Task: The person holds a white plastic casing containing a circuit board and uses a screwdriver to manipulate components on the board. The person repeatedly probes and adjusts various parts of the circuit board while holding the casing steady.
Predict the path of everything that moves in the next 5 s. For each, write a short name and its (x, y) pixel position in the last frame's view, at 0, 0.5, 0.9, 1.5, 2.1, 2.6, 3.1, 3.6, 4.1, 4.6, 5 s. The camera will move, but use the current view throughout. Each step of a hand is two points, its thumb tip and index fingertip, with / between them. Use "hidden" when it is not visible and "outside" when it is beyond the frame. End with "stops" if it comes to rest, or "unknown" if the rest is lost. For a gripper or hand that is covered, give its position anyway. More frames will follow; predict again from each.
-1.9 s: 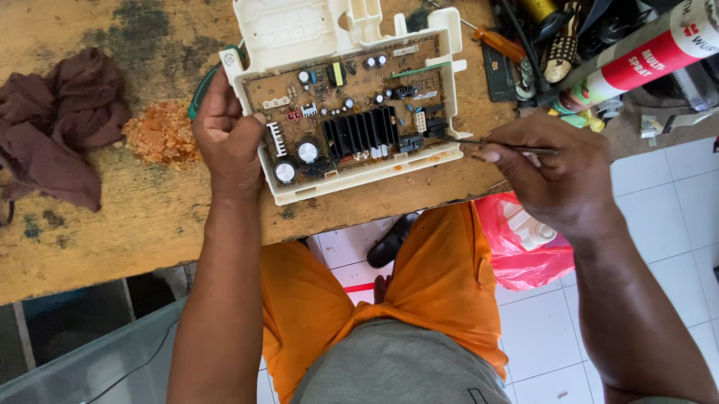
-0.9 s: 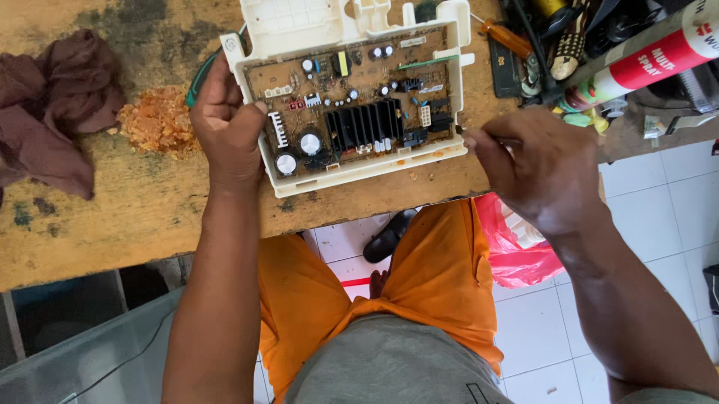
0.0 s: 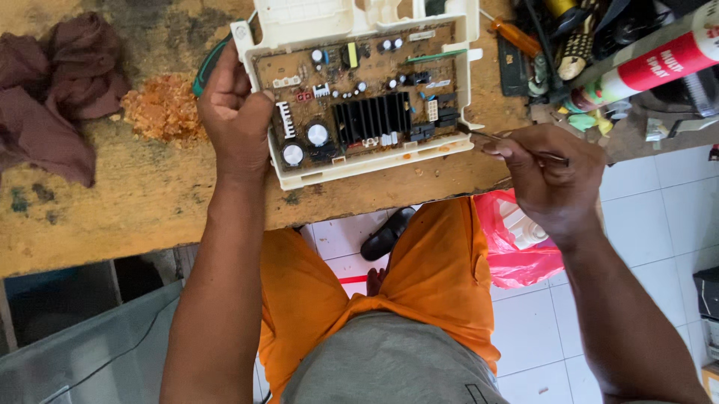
thin metal screwdriver-like tool: (513, 145) (512, 157) (512, 142) (503, 159) (486, 163) (502, 147) (493, 148) (506, 134) (508, 109) (493, 133) (496, 91)
right hand: (499, 139)/(500, 152) (509, 148)/(500, 158) (507, 131)/(502, 144) (499, 159)/(493, 157) (479, 174)/(471, 171) (502, 139)/(486, 145) (488, 145)/(479, 147) (498, 123)/(481, 139) (495, 99)/(487, 113) (482, 121)/(477, 129) (476, 81)/(476, 111)

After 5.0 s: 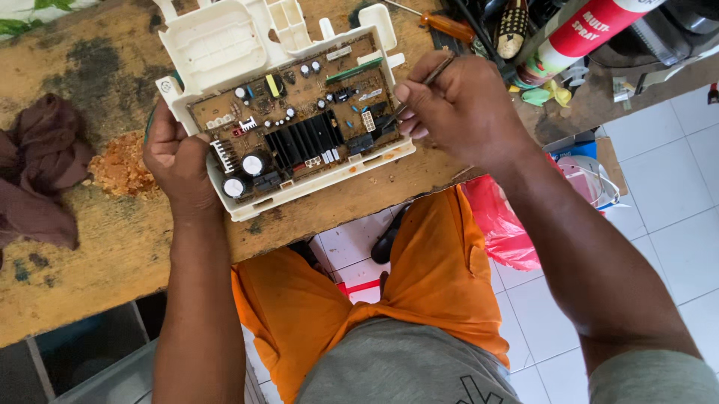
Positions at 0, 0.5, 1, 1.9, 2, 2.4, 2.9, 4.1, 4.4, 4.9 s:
thin metal screwdriver-like tool: (418, 91) (422, 113) (462, 117) (374, 115) (380, 113) (408, 104) (446, 91) (427, 105) (448, 106) (444, 98)
right hand: (394, 86)/(404, 113) (401, 113)/(406, 146) (447, 115)/(447, 108) (381, 137)/(381, 146) (381, 134)/(387, 165) (362, 157)/(356, 150) (422, 88)/(426, 93) (405, 110)/(408, 111) (431, 108)/(433, 109) (425, 96)/(428, 99)

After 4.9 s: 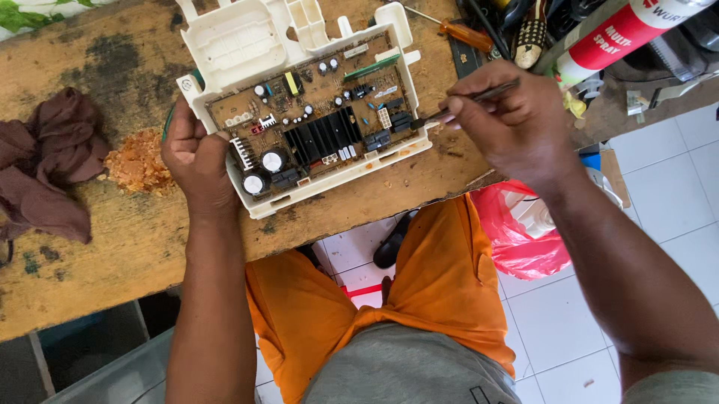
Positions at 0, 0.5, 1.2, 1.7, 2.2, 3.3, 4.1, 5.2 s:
thin metal screwdriver-like tool: (464, 104) (447, 130) (464, 112) (473, 116) (474, 110) hidden (463, 118) (444, 119)
right hand: (445, 101)/(448, 105) (431, 135)/(431, 130) (446, 112)/(443, 114) (451, 117)/(456, 112) (457, 111)/(464, 112) (401, 138)/(409, 165) (444, 115)/(441, 124) (427, 120)/(444, 127)

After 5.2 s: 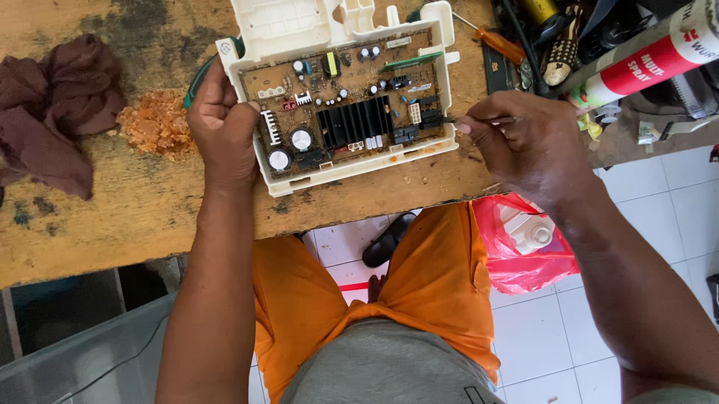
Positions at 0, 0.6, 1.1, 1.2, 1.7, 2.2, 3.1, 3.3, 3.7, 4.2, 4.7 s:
thin metal screwdriver-like tool: (477, 121) (468, 75) (515, 89) (511, 81) (481, 93) (474, 112) (441, 77) (391, 73) (405, 81) (410, 104) (311, 86)
white plastic casing with circuit board: (344, 102) (344, 109) (346, 111) (346, 109) (345, 110) (347, 111) (351, 113) stops
right hand: (461, 120)/(477, 130) (448, 69)/(454, 98) (485, 95)/(495, 131) (477, 89)/(485, 113) (458, 88)/(464, 110) (455, 111)/(454, 129) (411, 78)/(409, 82) (371, 73)/(375, 73) (381, 77)/(380, 78) (389, 101)/(392, 103) (286, 92)/(290, 90)

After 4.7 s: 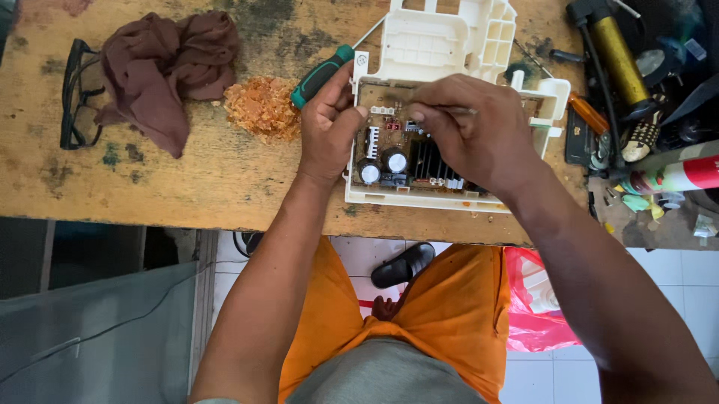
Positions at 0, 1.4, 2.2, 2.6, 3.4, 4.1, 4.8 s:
thin metal screwdriver-like tool: (436, 109) (589, 213) (579, 221) (559, 223) (549, 228) (567, 209) (574, 214)
right hand: (412, 108)/(414, 107) (572, 207)/(571, 199) (573, 215)/(575, 212) (548, 213)/(529, 204) (539, 224)/(523, 211) (563, 206)/(542, 196) (572, 204)/(554, 196)

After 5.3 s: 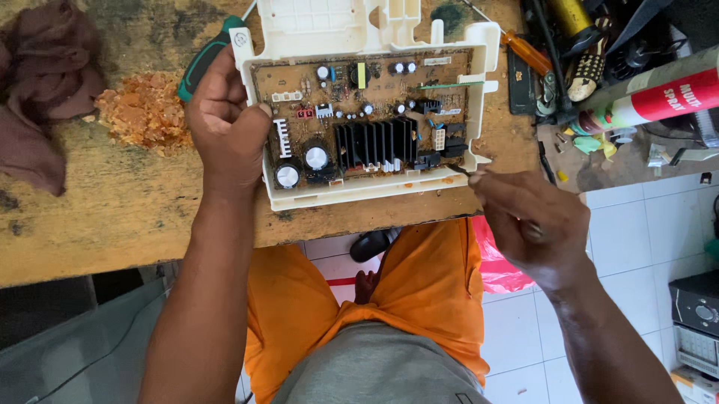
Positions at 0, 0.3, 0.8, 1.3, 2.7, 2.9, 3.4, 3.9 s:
thin metal screwdriver-like tool: (495, 200) (491, 198) (525, 190) (522, 152) (493, 183) (484, 196) (481, 203) (505, 204)
right hand: (491, 190)/(476, 182) (487, 194)/(476, 191) (507, 182)/(504, 178) (505, 142)/(500, 137) (478, 177)/(473, 165) (467, 189)/(463, 178) (460, 196)/(458, 187) (479, 200)/(480, 185)

